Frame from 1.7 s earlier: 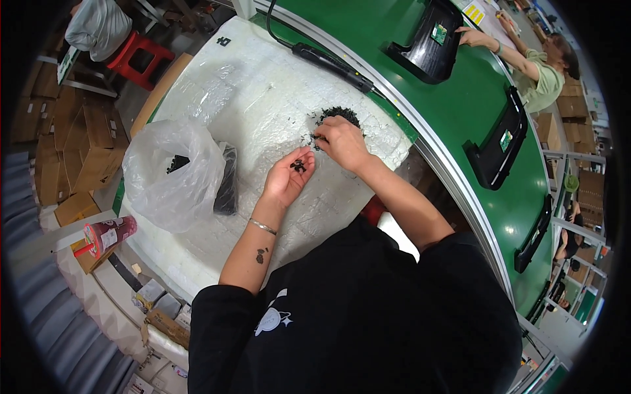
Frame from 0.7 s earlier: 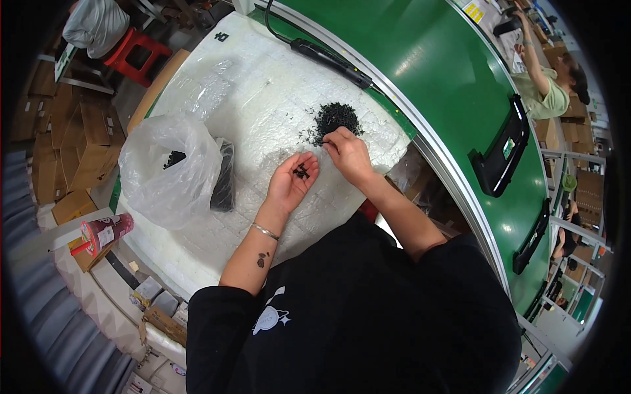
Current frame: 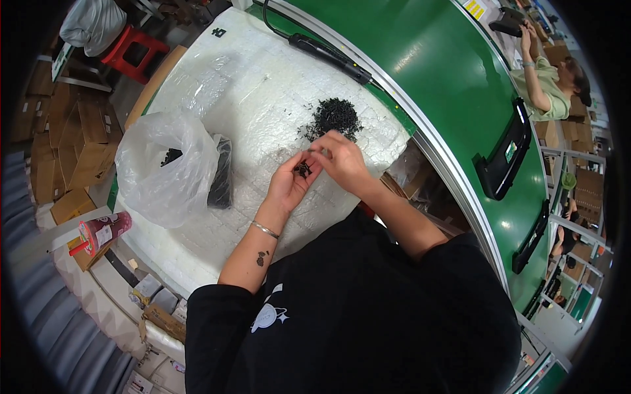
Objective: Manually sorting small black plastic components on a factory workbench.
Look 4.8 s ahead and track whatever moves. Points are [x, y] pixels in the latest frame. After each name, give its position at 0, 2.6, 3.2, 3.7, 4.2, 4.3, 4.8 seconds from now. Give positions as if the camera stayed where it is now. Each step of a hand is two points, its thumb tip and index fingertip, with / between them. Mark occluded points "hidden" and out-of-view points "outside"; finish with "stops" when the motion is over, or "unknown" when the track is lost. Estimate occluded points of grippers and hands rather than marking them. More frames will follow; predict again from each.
left hand: [299, 152]/[312, 149] [304, 142]/[310, 153] [299, 149]/[299, 163] [294, 148]/[287, 161] [291, 130]/[303, 128] [288, 131]/[299, 130] [284, 142]/[280, 154]
right hand: [318, 150]/[318, 144] [326, 128]/[327, 118] [319, 113]/[322, 104] [315, 110]/[315, 107] [292, 148]/[291, 142] [291, 147]/[290, 141] [315, 120]/[315, 114]

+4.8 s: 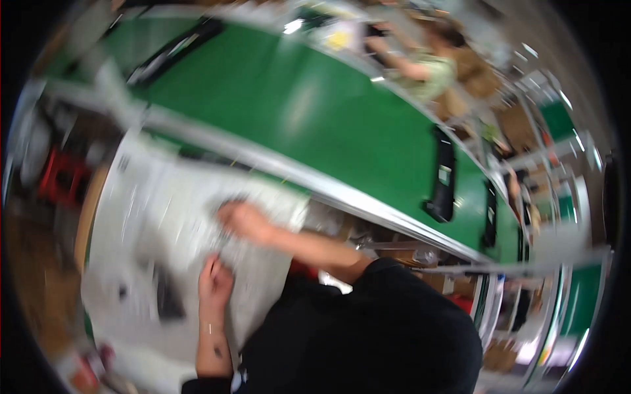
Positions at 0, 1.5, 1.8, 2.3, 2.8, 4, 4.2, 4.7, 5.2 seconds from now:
handful of small black plastic components: hidden [236, 273] [233, 270] [232, 267] [227, 268] [224, 270] [228, 267] [229, 276] [230, 287]
left hand: [211, 252]/[212, 264] [225, 257]/[239, 250] [221, 256]/[235, 247] [220, 251]/[232, 243] [222, 249]/[229, 247] [218, 250]/[223, 257] [219, 246]/[227, 246] [231, 266]/[230, 250] [224, 265]/[236, 265]
right hand: [229, 222]/[227, 216] [239, 237]/[233, 231] [236, 207]/[234, 204] [237, 243]/[232, 242] [240, 199]/[238, 197] [223, 235]/[224, 231] [225, 253]/[226, 248] [426, 303]/[406, 320] [244, 225]/[238, 221]

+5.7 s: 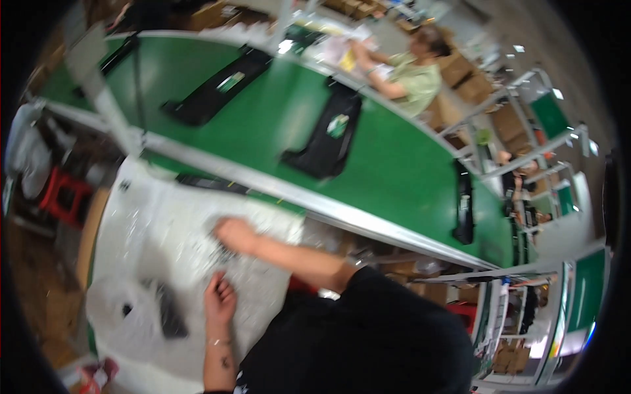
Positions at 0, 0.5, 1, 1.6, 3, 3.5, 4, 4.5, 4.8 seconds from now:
handful of small black plastic components: [220, 294] [219, 294] [220, 287] hidden [222, 299] [231, 298] [236, 295] [240, 287] [237, 290]
left hand: [213, 274]/[219, 276] [213, 276]/[220, 278] [210, 272]/[216, 270] [202, 279]/[208, 284] [212, 284]/[219, 279] [222, 278]/[229, 289] [226, 276]/[233, 283] [229, 271]/[241, 267] [226, 273]/[238, 268]
right hand: [223, 237]/[222, 235] [223, 246]/[222, 242] [219, 278]/[219, 274] [215, 265]/[213, 263] [221, 237]/[220, 234] [241, 249]/[237, 243] [240, 255]/[237, 249] [246, 242]/[245, 235] [244, 244]/[243, 236]

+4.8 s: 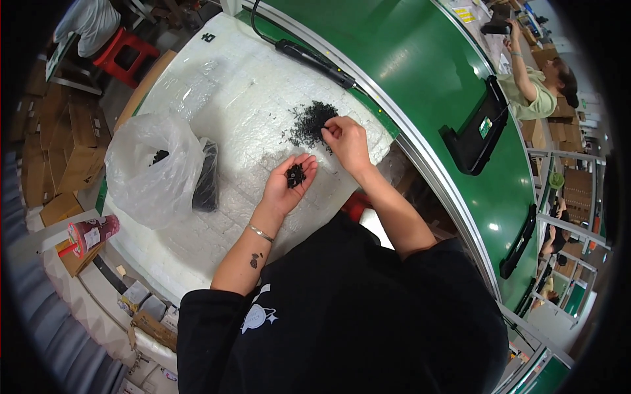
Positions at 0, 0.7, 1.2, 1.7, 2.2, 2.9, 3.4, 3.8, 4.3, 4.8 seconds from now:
handful of small black plastic components: [295, 175] [288, 174] [292, 172] [295, 163] [293, 168] [286, 177] [280, 179] [278, 179] hidden hidden
left hand: [292, 154]/[307, 154] [286, 154]/[296, 158] [291, 153]/[298, 159] [293, 143]/[302, 147] [293, 148]/[302, 150] [286, 158]/[290, 164] [280, 161]/[285, 167] [278, 160]/[284, 169] [146, 107]/[148, 128] [173, 124]/[176, 122]
right hand: [326, 132]/[329, 124] [321, 116]/[324, 113] [341, 109]/[339, 102] [334, 105]/[330, 99] [333, 118]/[332, 111] [317, 130]/[318, 117] [337, 143]/[333, 135] [326, 143]/[320, 134] [322, 156]/[314, 147] [316, 133]/[310, 117]

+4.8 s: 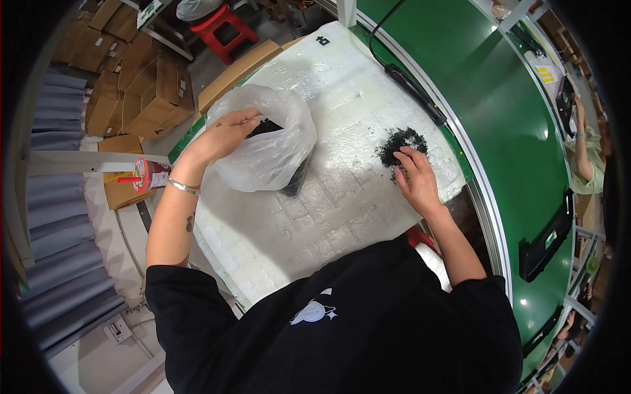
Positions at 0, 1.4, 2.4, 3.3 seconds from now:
translucent white plastic bag: [261, 138] [391, 216] [451, 278] [446, 281]
small clear packet of black parts: [297, 177] [395, 269] [468, 237] [390, 282]
left hand: [259, 119]/[263, 116] [398, 264]/[412, 241] [463, 252]/[485, 251] [419, 289]/[426, 285]
right hand: [399, 171]/[398, 153] [378, 247]/[407, 195] [470, 264]/[463, 253] [445, 305]/[443, 283]

